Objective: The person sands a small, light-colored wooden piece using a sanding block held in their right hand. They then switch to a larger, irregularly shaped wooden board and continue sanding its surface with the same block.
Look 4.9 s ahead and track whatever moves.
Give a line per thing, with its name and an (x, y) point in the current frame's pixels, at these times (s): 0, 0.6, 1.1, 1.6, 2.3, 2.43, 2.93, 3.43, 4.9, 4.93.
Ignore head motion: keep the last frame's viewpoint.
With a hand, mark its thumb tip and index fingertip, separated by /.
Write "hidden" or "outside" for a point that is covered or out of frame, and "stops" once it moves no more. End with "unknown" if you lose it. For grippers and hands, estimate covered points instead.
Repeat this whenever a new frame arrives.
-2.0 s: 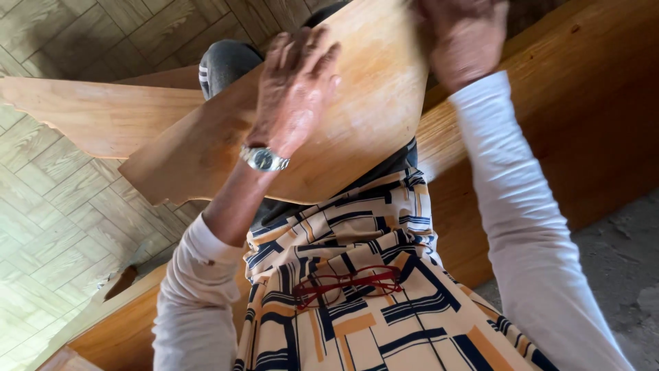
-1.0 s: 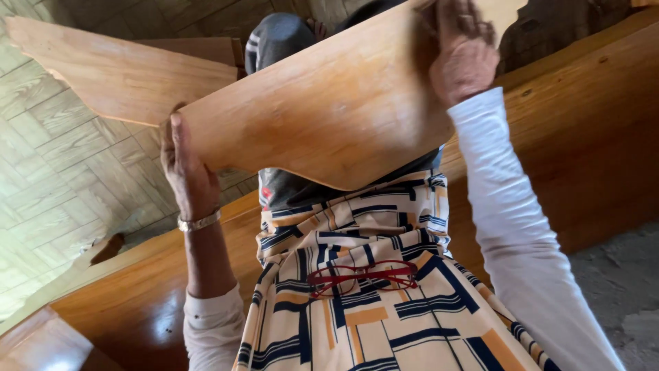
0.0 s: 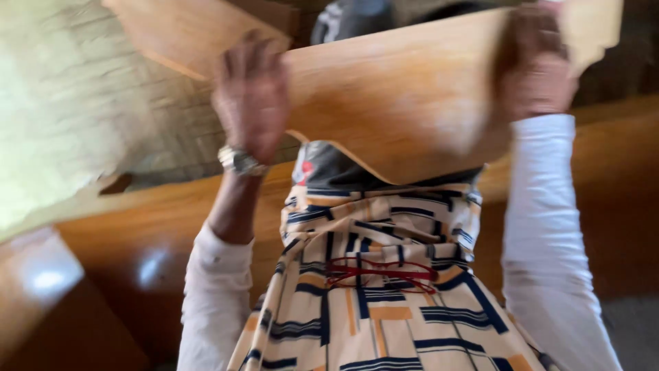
shaped light wooden board: (417, 93) (403, 99) (422, 93) (422, 95) (419, 94) (418, 95) (417, 90) (408, 82) (407, 94) (408, 95)
reddish-brown sanding block: (541, 15) (515, 45) (521, 39) (515, 64) (406, 147) (473, 127) (496, 44) (437, 107) (512, 101) (514, 95)
left hand: (280, 57)/(278, 45) (288, 68)/(281, 46) (293, 70)/(286, 41) (299, 59)/(288, 41) (297, 61)/(286, 44) (299, 60)/(287, 44) (294, 54)/(284, 42) (359, 78)/(350, 38) (412, 123)/(417, 80) (413, 124)/(418, 81)
right hand: (513, 49)/(504, 13) (502, 73)/(500, 31) (508, 71)/(516, 29) (486, 89)/(492, 60) (401, 173)/(400, 146) (458, 145)/(461, 120) (477, 67)/(493, 34) (430, 140)/(429, 106) (511, 123)/(498, 98) (514, 126)/(500, 94)

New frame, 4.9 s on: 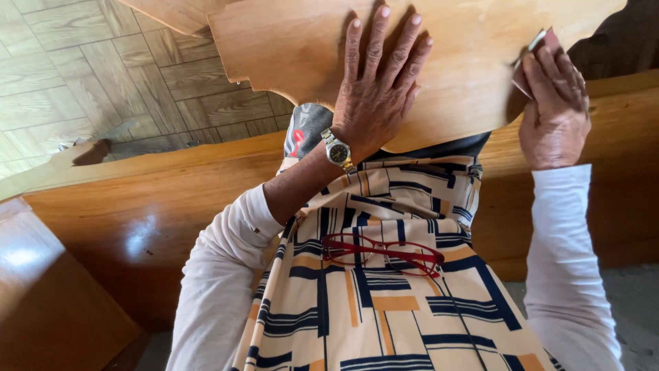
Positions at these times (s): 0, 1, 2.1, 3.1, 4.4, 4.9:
shaped light wooden board: (417, 55) (422, 55) (427, 42) (449, 37) outside outside
reddish-brown sanding block: (540, 59) (596, 3) outside (488, 4) outside outside
left hand: (420, 90)/(431, 36) (418, 93)/(435, 40) (262, 31)/outside outside outside unknown
right hand: (535, 96)/(524, 56) (578, 7)/outside (490, 6)/outside (442, 33)/outside outside outside

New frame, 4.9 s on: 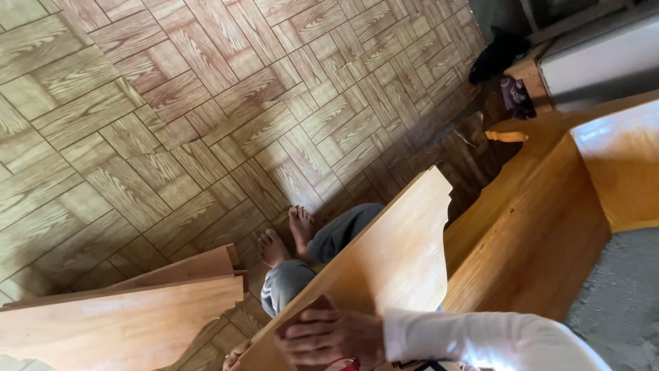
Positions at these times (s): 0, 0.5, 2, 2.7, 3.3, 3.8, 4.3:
shaped light wooden board: (369, 283) (363, 281) (419, 360) (415, 344) (412, 330) (405, 323) (403, 318)
reddish-brown sanding block: (307, 323) (270, 350) outside outside (341, 366) (332, 362) (386, 304)
right hand: outside/(286, 359) outside outside outside outside outside (379, 327)/(373, 306)

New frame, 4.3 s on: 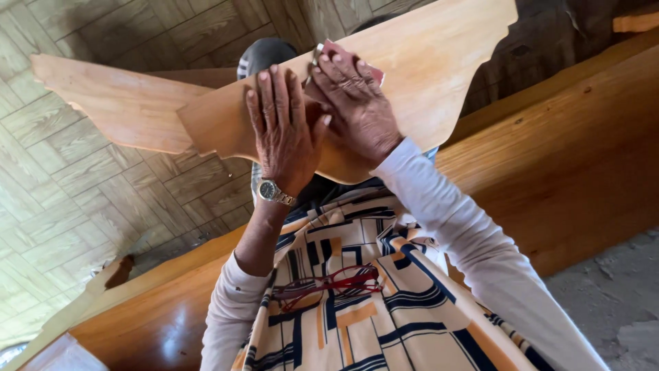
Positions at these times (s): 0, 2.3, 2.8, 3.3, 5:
shaped light wooden board: (355, 91) (348, 96) (350, 100) (353, 99) (345, 99)
reddish-brown sanding block: (343, 72) (436, 128) (383, 157) (359, 164) (434, 16)
left hand: (326, 113)/(291, 74) (347, 109)/(329, 61) (310, 108)/(287, 61) (271, 103)/(242, 64) (205, 127)/(177, 107)
right hand: (330, 101)/(325, 65) (444, 132)/(430, 111) (380, 168)/(369, 154) (360, 188)/(336, 176) (431, 39)/(429, 9)

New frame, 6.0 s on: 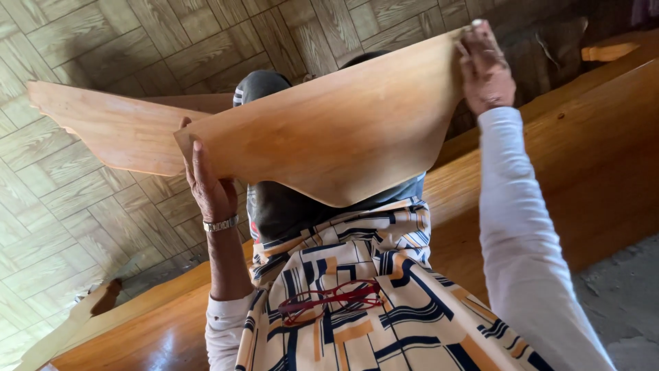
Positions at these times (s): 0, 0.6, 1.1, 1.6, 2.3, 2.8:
reddish-brown sanding block: (476, 41) (481, 48) (476, 61) (486, 48) (360, 75) (392, 57)
left hand: (196, 145)/(186, 119) (218, 165)/(201, 149) (217, 167)/(198, 150) (214, 158)/(202, 147) (176, 161)/(191, 123) (191, 167)/(178, 143)
right hand: (455, 53)/(454, 35) (462, 69)/(461, 45) (462, 81)/(466, 64) (472, 63)/(470, 36) (347, 93)/(342, 74) (382, 76)/(384, 52)

